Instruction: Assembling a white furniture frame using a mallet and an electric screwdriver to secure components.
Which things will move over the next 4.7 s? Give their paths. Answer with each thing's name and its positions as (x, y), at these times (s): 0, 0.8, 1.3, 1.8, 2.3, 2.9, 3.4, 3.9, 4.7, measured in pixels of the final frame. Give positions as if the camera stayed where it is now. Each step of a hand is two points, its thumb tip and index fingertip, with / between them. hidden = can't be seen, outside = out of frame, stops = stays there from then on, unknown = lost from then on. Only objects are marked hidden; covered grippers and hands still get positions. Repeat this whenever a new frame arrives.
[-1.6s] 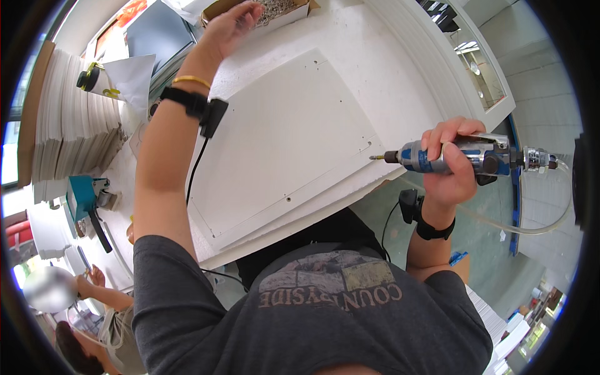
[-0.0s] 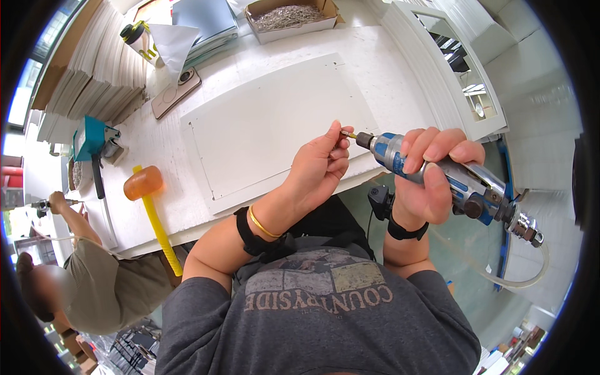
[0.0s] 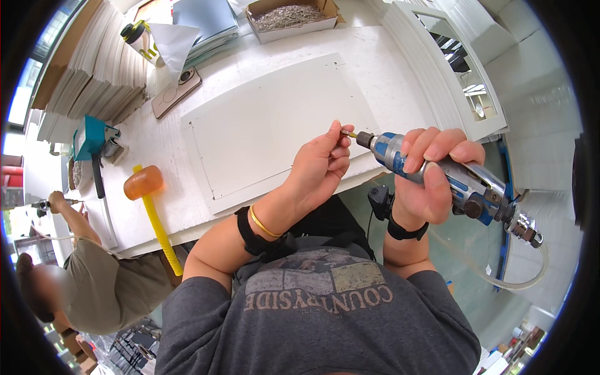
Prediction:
blue and silver pneumatic screwdriver: (445, 178) (427, 109) (415, 110) (402, 107) (401, 102) (404, 107) (439, 148) (438, 148) (429, 134)
left hand: (335, 125)/(349, 132) (328, 137)/(340, 145) (336, 163)/(349, 141) (338, 165)/(351, 142) (338, 166)/(348, 144) (331, 133)/(341, 139) (335, 125)/(349, 134) (339, 130)/(349, 131) (340, 130)/(345, 148)
right hand: (432, 168)/(463, 152) (405, 97)/(412, 87) (386, 104)/(395, 94) (373, 106)/(376, 100) (375, 103)/(378, 100) (370, 113)/(372, 96) (420, 149)/(432, 124) (427, 151)/(439, 124) (429, 131)/(433, 104)

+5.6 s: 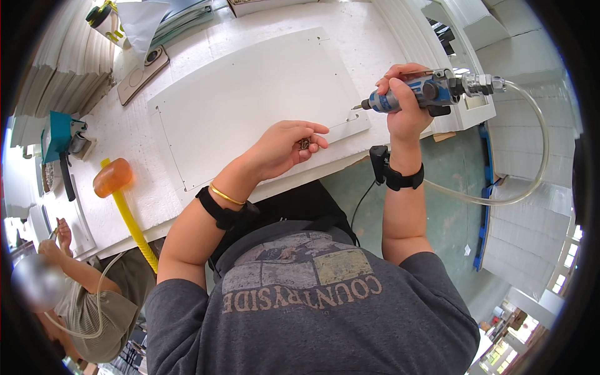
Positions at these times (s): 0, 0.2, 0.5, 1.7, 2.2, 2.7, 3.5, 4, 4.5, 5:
blue and silver pneumatic screwdriver: (420, 93) (413, 89) (405, 79) (423, 106) (411, 97) (407, 59) (390, 35) (386, 37) (402, 51) (397, 56)
handful of small metal screws: (304, 144) (301, 146) (293, 145) (301, 126) (299, 127) (301, 130) (293, 135) (291, 120) (290, 105) (284, 108)
left hand: (311, 130)/(326, 133) (309, 130)/(320, 135) (306, 122)/(315, 135) (309, 99)/(320, 112) (309, 97)/(320, 115) (306, 111)/(321, 116) (306, 113)/(315, 121) (297, 100)/(308, 104) (293, 77)/(309, 89) (291, 80)/(308, 94)
right hand: (394, 81)/(402, 71) (386, 81)/(393, 71) (375, 77)/(377, 72) (405, 105)/(413, 75) (413, 90)/(413, 67) (391, 45)/(391, 37) (364, 32)/(365, 28) (365, 33)/(367, 27) (387, 46)/(382, 22) (387, 50)/(385, 24)

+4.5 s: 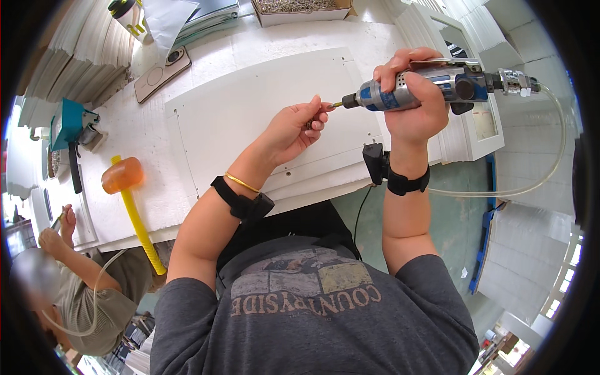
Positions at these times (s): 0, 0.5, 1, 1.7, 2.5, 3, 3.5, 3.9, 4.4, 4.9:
blue and silver pneumatic screwdriver: (427, 88) (423, 92) (418, 92) (417, 79) (420, 84) (421, 97) (426, 103) (433, 106) (444, 114) (460, 131)
handful of small metal screws: (310, 124) (305, 127) (306, 126) (307, 117) (307, 120) (313, 121) (321, 122) (317, 122) (322, 133) (310, 145)
left hand: (316, 97)/(330, 110) (314, 100)/(329, 115) (317, 100)/(328, 120) (316, 87)/(330, 109) (318, 93)/(322, 107) (319, 92)/(325, 106) (322, 95)/(331, 113) (324, 100)/(332, 119) (336, 112)/(347, 121) (368, 157)/(368, 169)
right hand: (415, 81)/(413, 57) (414, 85)/(415, 59) (412, 84)/(409, 61) (418, 67)/(414, 51) (428, 72)/(427, 56) (441, 89)/(441, 76) (449, 96)/(448, 82) (455, 98)/(455, 84) (470, 110)/(469, 95) (486, 129)/(488, 113)

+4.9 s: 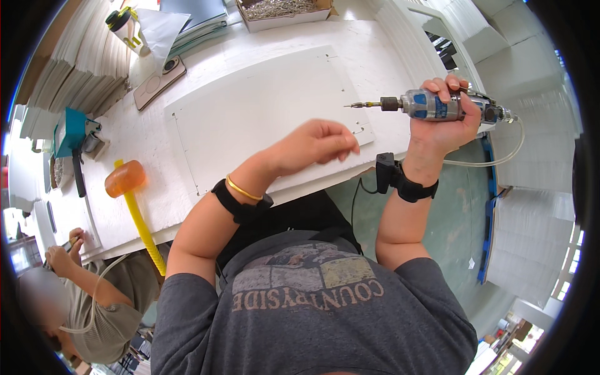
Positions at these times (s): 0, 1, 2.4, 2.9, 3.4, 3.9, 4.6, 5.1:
blue and silver pneumatic screwdriver: (441, 106) (363, 16) (346, 11) (347, 13) (363, 18) (390, 68) (383, 62) (379, 22)
handful of small metal screws: (299, 135) (284, 157) (284, 159) (285, 138) (279, 115) (283, 111) (288, 115) (287, 126)
left hand: (355, 140)/(356, 153) (294, 141)/(306, 140) (295, 135)/(307, 138) (293, 112)/(301, 127) (283, 96)/(296, 98) (287, 86)/(294, 98) (291, 85)/(307, 104) (289, 112)/(302, 114)
right hand: (466, 101)/(466, 86) (344, 12)/(345, 8) (328, 13)/(328, 12) (328, 16)/(326, 13) (338, 16)/(339, 8) (380, 70)/(377, 41) (375, 59)/(373, 39) (362, 18)/(362, 14)

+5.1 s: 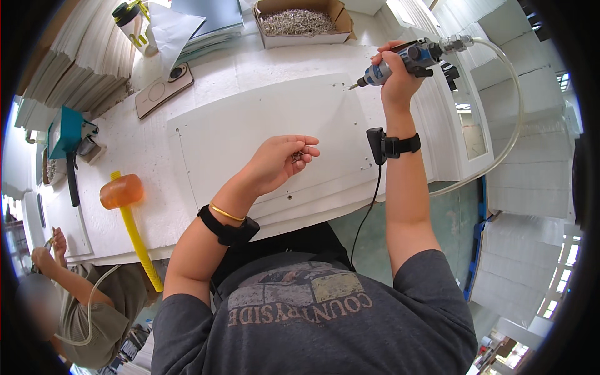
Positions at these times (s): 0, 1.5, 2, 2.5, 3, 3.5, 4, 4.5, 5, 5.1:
blue and silver pneumatic screwdriver: (405, 60) (388, 54) (374, 86) (315, 112) (308, 98) (297, 48) (281, 46) (289, 44) (231, 101) (216, 114)
handful of small metal screws: (297, 156) (276, 163) (255, 160) (240, 165) (237, 162) (245, 182) (237, 186) (221, 178) (205, 170) (202, 173)
left hand: (301, 141)/(314, 144) (285, 143)/(296, 147) (259, 136)/(270, 141) (240, 139)/(255, 148) (231, 134)/(253, 145) (246, 167)/(258, 165) (242, 162)/(248, 167) (222, 157)/(229, 165) (196, 144)/(210, 149) (191, 146)/(206, 152)
right hand: (389, 53)/(390, 49) (370, 50)/(371, 46) (356, 84)/(352, 59) (299, 115)/(287, 81) (295, 94)/(289, 70) (272, 53)/(272, 46) (260, 52)/(260, 47) (267, 48)/(268, 40) (219, 104)/(202, 77) (207, 122)/(186, 92)

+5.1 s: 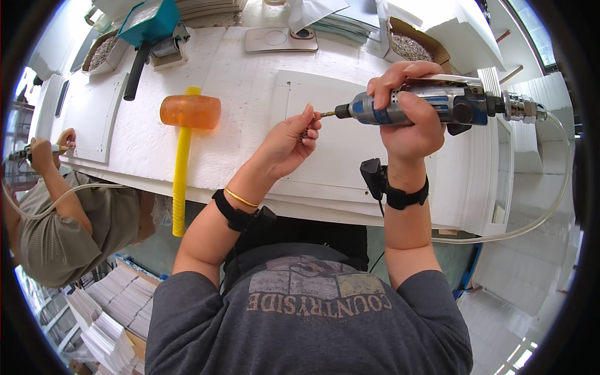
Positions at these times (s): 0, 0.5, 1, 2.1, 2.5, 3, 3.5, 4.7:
blue and silver pneumatic screwdriver: (427, 105) (404, 94) (395, 83) (328, 40) (318, 35) (317, 34) (326, 37) (347, 36)
handful of small metal screws: (304, 135) (294, 139) (291, 133) (284, 159) (278, 156) hidden hidden hidden
left hand: (307, 106)/(316, 119) (299, 104)/(310, 118) (292, 100)/(309, 119) (294, 137)/(308, 138) (288, 132)/(298, 138) (276, 117)/(287, 120) (267, 99)/(276, 106) (284, 123)/(297, 117)
right hand: (412, 104)/(408, 71) (392, 85)/(390, 61) (385, 75)/(381, 53) (304, 41)/(303, 33) (294, 40)/(294, 31) (293, 41)/(294, 35) (301, 37)/(302, 27) (324, 34)/(325, 26)

